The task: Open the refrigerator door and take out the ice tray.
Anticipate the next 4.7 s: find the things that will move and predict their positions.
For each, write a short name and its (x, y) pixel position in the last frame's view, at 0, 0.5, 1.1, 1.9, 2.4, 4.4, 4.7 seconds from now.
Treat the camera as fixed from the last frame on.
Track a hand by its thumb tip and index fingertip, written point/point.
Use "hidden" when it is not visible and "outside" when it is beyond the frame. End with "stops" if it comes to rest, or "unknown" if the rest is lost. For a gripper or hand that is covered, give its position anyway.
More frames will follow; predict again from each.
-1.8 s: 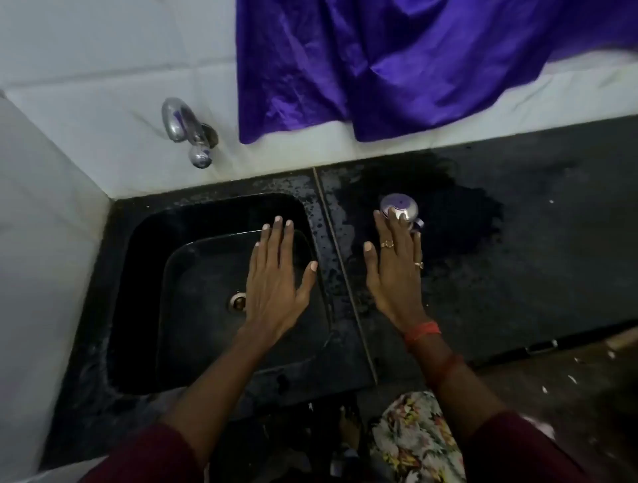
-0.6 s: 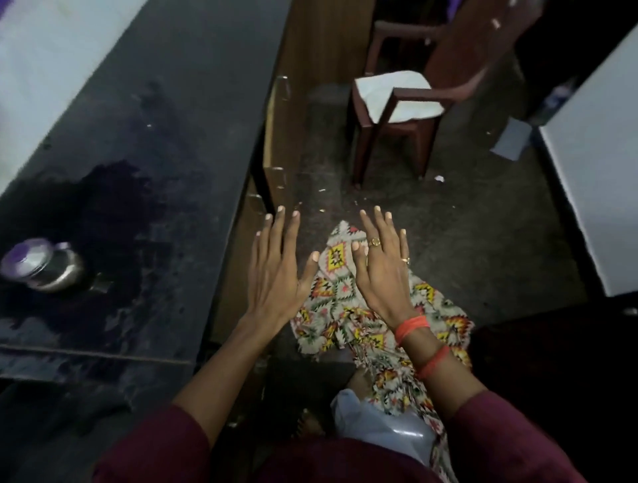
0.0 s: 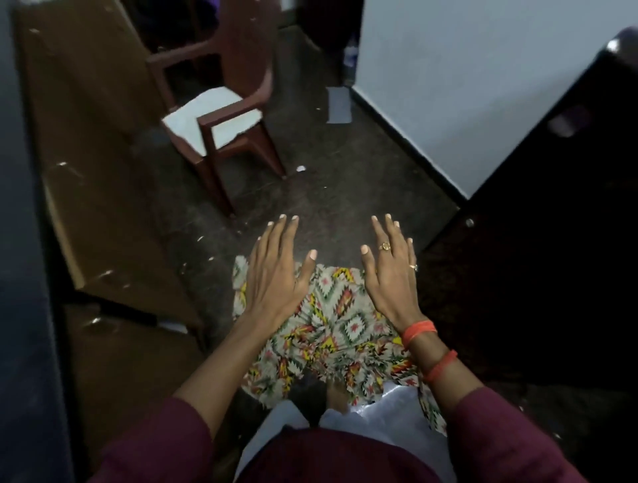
maroon refrigerator door: (543, 244) (543, 244) (543, 244) outside (622, 205) outside outside
left hand: (312, 251)/(293, 219) (425, 208)/(422, 177) (514, 127)/(520, 102) (613, 45)/(625, 30) (608, 53)/(628, 24) outside outside
right hand: (366, 246)/(375, 219) (478, 224)/(503, 210) (575, 151)/(596, 151) (583, 131)/(540, 155) (577, 133)/(529, 157) unknown

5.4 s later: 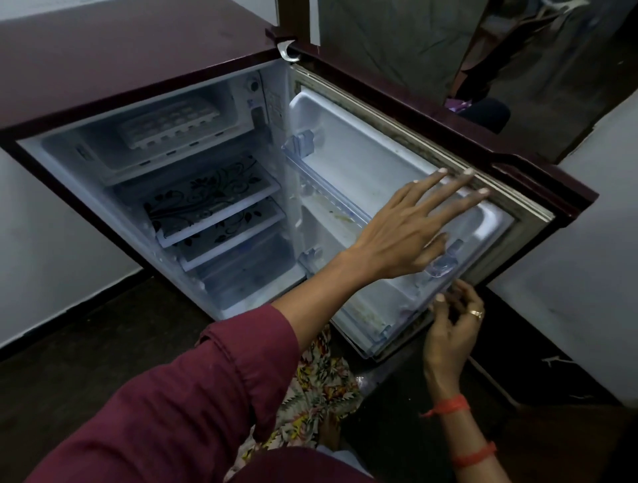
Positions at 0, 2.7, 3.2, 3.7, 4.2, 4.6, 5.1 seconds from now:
maroon refrigerator door: (404, 214) (391, 186) stops
white plastic ice tray: (168, 124) (159, 127) (165, 138) (190, 156) (276, 193) (398, 249) (614, 391)
left hand: (438, 234)/(468, 189) (128, 133)/(122, 134) (140, 151)/(127, 144) (164, 174)/(151, 165) (237, 208)/(231, 195) (335, 235)/(331, 219) (492, 309)/(488, 284)
right hand: (438, 292)/(453, 279) (216, 115)/(219, 114) (238, 137)/(238, 131) (269, 170)/(273, 165) (347, 221)/(353, 210) (452, 297)/(462, 282) (628, 456)/outside

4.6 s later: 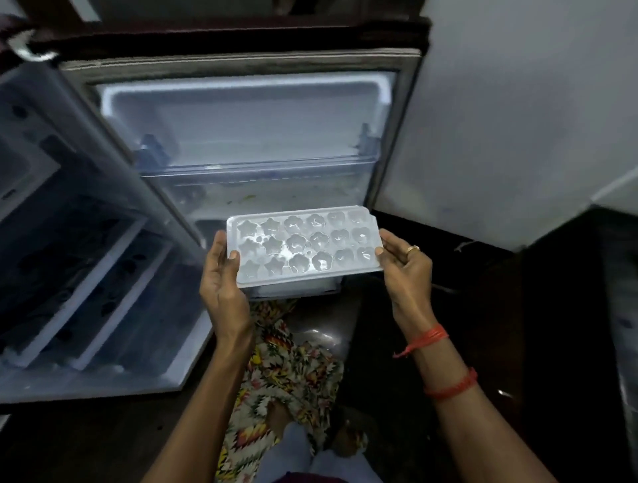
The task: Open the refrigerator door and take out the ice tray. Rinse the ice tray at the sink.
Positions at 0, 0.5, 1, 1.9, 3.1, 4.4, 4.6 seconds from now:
white plastic ice tray: (304, 245) (483, 273) outside outside outside outside outside
left hand: (233, 253)/(220, 236) (416, 251)/(403, 228) (601, 273)/(586, 250) outside outside outside outside
right hand: (378, 253)/(380, 234) (555, 313)/(568, 298) outside outside outside outside outside

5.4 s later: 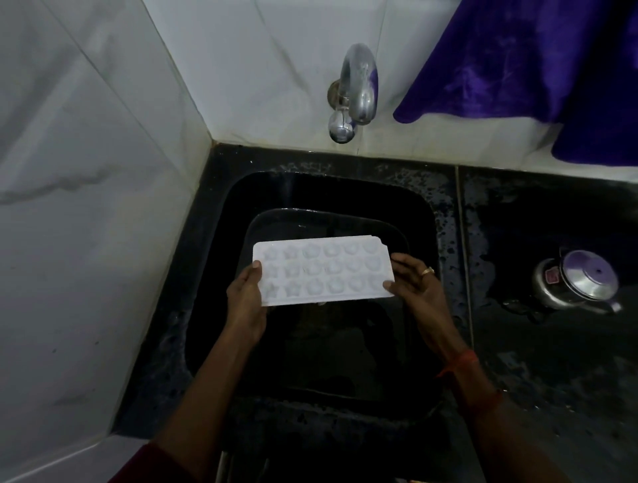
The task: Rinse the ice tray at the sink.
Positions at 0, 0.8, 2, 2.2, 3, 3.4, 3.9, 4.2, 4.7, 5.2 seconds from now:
white plastic ice tray: (323, 270) (328, 270) (339, 263) (337, 254) (346, 241) (349, 234) (362, 226) (359, 223) (325, 234) (338, 236)
left hand: (261, 265)/(271, 264) (262, 257)/(274, 257) (274, 250)/(286, 250) (273, 243)/(286, 243) (285, 236)/(294, 231) (289, 229)/(298, 225) (296, 222)/(312, 223) (297, 217)/(308, 217) (263, 232)/(279, 231) (290, 209)/(313, 224)
right hand: (384, 286)/(390, 262) (348, 123)/(341, 129) (341, 120)/(342, 133) (345, 126)/(343, 138) (297, 247)/(296, 217) (346, 231)/(361, 197) (336, 212)/(347, 183) (299, 216)/(294, 190) (372, 219)/(375, 218) (363, 243)/(359, 225)

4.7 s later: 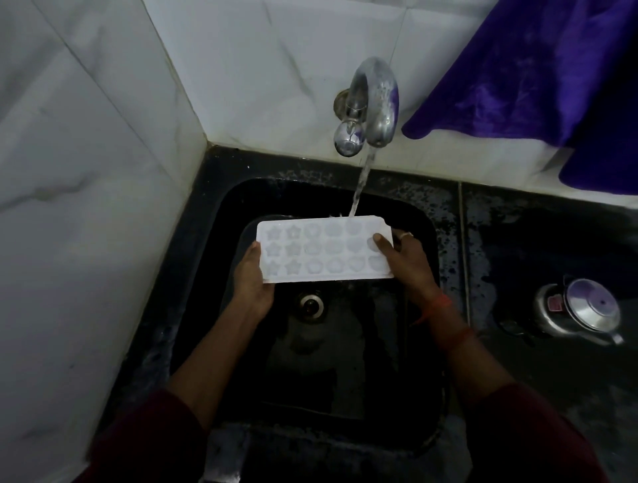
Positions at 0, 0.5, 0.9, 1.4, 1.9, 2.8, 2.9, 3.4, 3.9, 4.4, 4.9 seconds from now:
white plastic ice tray: (325, 249) (339, 253) (333, 262) (358, 258) (336, 246) (326, 255) (315, 249) (322, 243) (345, 242) (327, 242) (321, 242)
left hand: (260, 244)/(276, 243) (288, 221)/(311, 237) (293, 216)/(324, 230) (311, 215)/(335, 212) (281, 215)/(322, 215) (269, 222)/(289, 225) (259, 220)/(287, 214) (264, 233)/(291, 224) (288, 229)/(292, 233) (262, 215)/(273, 234) (254, 218)/(268, 239)
right hand: (374, 236)/(376, 234) (367, 265)/(364, 246) (344, 286)/(339, 251) (317, 215)/(321, 188) (348, 253)/(361, 226) (344, 232)/(343, 245) (354, 245)/(350, 255) (384, 254)/(380, 244) (404, 235)/(393, 234) (376, 239)/(379, 225) (377, 238)/(379, 222)

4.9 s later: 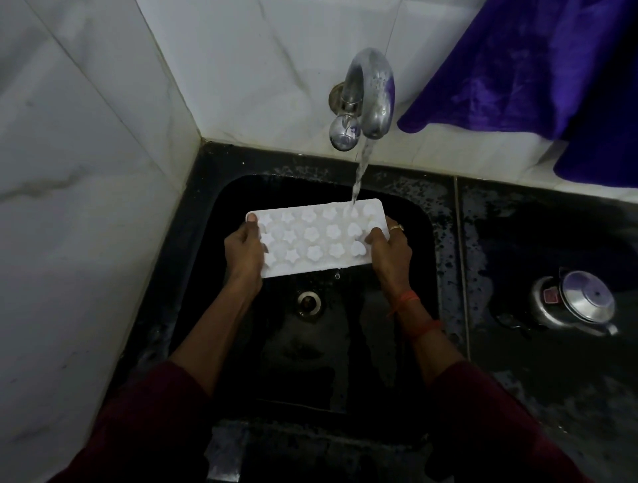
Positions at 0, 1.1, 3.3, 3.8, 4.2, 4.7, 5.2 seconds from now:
white plastic ice tray: (318, 237) (323, 253) (362, 241) (373, 240) (334, 241) (303, 242) (319, 236)
left hand: (250, 214)/(264, 235) (261, 229)/(273, 250) (295, 222)/(316, 226) (307, 221)/(325, 225) (265, 226)/(286, 228) (234, 233)/(256, 234) (250, 225)/(272, 226)
right hand: (374, 233)/(375, 217) (336, 236)/(342, 209) unknown

